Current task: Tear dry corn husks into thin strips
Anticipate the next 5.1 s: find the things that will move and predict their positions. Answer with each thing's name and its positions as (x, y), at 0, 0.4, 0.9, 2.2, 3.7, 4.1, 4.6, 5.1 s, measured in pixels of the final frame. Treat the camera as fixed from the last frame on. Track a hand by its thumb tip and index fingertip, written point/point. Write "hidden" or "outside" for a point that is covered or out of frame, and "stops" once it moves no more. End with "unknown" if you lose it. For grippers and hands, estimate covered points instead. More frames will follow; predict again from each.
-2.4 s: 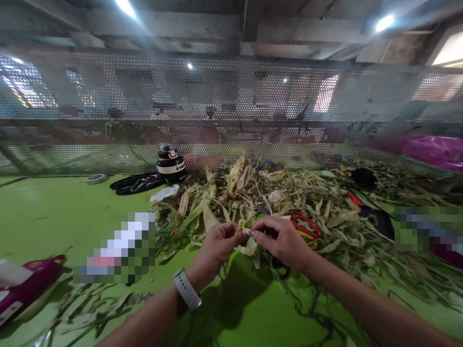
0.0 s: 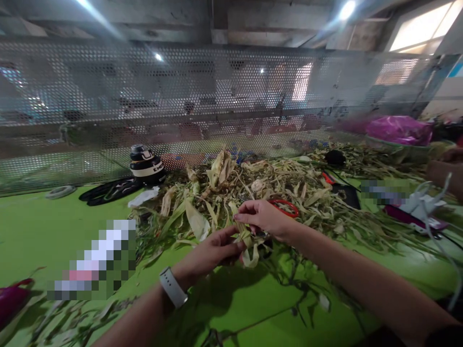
pale dry corn husk with split strips: (246, 239) (247, 238) (248, 241) (237, 222) (228, 219) (230, 219) (230, 221) (238, 225)
left hand: (248, 246)/(250, 243) (250, 245)/(257, 244) (248, 241)/(252, 246) (238, 224)/(235, 234) (234, 220)/(233, 217) (234, 219)/(234, 218) (237, 222)/(238, 225) (245, 232)/(248, 239)
right hand: (233, 219)/(238, 220) (234, 215)/(239, 218) (233, 216)/(236, 220) (242, 199)/(247, 210) (227, 236)/(232, 244) (224, 254)/(228, 258) (222, 254)/(233, 264) (232, 218)/(238, 224)

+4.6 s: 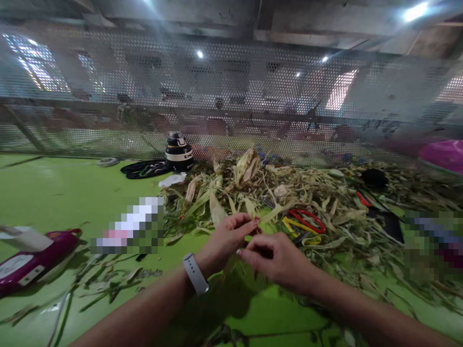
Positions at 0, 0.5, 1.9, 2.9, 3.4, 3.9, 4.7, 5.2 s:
pale dry corn husk with split strips: (255, 222) (263, 228) (266, 243) (268, 250) (258, 222) stops
left hand: (263, 224)/(262, 227) (270, 237)/(270, 245) (272, 251)/(269, 263) (275, 253)/(265, 264) (257, 220)/(261, 226) (257, 221)/(257, 227) (255, 218)/(262, 226) (261, 223)/(258, 226)
right hand: (243, 253)/(251, 266) (258, 219)/(262, 227) (258, 216)/(265, 226) (257, 216)/(261, 226) (263, 219)/(267, 226) (260, 229)/(266, 236) (266, 217)/(270, 224) (264, 219)/(270, 226)

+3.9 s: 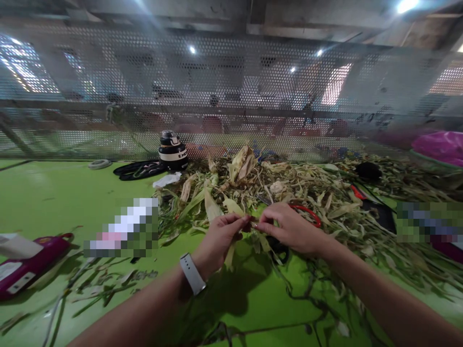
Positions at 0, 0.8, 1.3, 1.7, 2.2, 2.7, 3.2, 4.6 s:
pale dry corn husk with split strips: (250, 222) (252, 219) (252, 220) (250, 220) (256, 225) (258, 236) (262, 240) (246, 212)
left hand: (252, 218)/(253, 224) (250, 215)/(257, 223) (257, 220)/(254, 223) (249, 214)/(248, 221) (260, 221)/(259, 235) (272, 245)/(270, 258) (272, 240)/(272, 256) (243, 209)/(251, 212)
right hand: (256, 226)/(261, 232) (261, 214)/(266, 220) (260, 216)/(265, 222) (258, 218)/(263, 224) (260, 212)/(266, 218) (251, 228)/(249, 224) (253, 217)/(252, 219) (261, 211)/(262, 214)

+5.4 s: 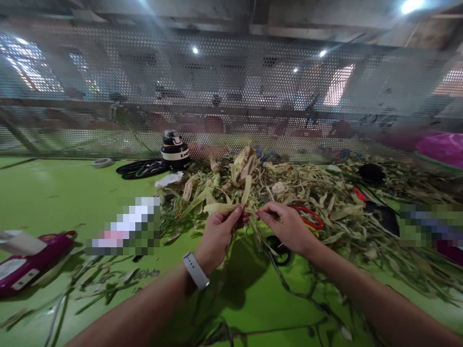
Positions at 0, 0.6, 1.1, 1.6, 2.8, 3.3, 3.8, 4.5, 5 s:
pale dry corn husk with split strips: (243, 209) (242, 201) (220, 187) (214, 184) (237, 206) (247, 212) (246, 212) (248, 215) (251, 214)
left hand: (247, 209)/(248, 208) (245, 206)/(245, 204) (219, 191)/(217, 184) (214, 187)/(216, 180) (243, 208)/(241, 199) (246, 219)/(249, 212) (253, 215)/(250, 208) (252, 223)/(251, 226) (252, 220)/(253, 220)
right hand: (259, 212)/(260, 220) (266, 207)/(264, 194) (274, 199)/(270, 206) (291, 201)/(288, 179) (249, 227)/(251, 229) (260, 212)/(261, 219) (249, 219)/(251, 219) (256, 222)/(253, 221) (260, 213)/(260, 219)

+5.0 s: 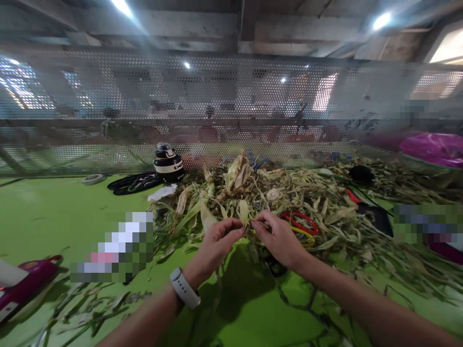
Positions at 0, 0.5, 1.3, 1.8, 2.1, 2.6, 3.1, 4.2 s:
pale dry corn husk with split strips: (245, 224) (240, 221) (234, 222) (251, 228) (251, 226) (249, 229) (249, 234) (247, 234)
left hand: (247, 230)/(248, 229) (240, 221)/(233, 215) (236, 216)/(234, 217) (249, 234)/(250, 235) (247, 227)/(244, 234) (246, 229)/(245, 235) (253, 234)/(244, 241) (255, 239)/(248, 245)
right hand: (254, 222)/(255, 228) (247, 228)/(253, 216) (241, 247)/(248, 253) (260, 213)/(260, 219) (258, 213)/(262, 206) (257, 224)/(258, 226) (257, 236)/(263, 242) (247, 234)/(248, 223)

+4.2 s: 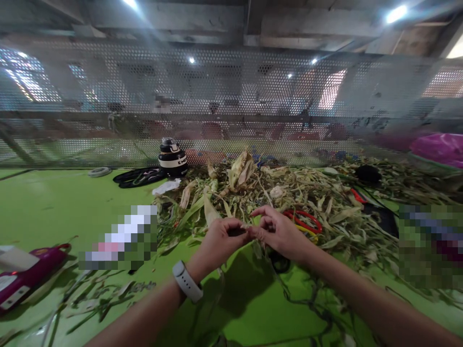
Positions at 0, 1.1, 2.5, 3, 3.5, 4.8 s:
pale dry corn husk with split strips: (250, 230) (267, 254) (261, 249) (263, 254) (262, 267) (246, 222)
left hand: (258, 235)/(251, 241) (269, 262)/(263, 274) (270, 248)/(262, 265) (273, 256)/(265, 275) (280, 271)/(278, 294) (250, 223)/(251, 211)
right hand: (250, 230)/(252, 219) (255, 218)/(263, 232) (255, 224)/(254, 225) (257, 220)/(255, 229) (243, 243)/(244, 245) (251, 237)/(260, 242)

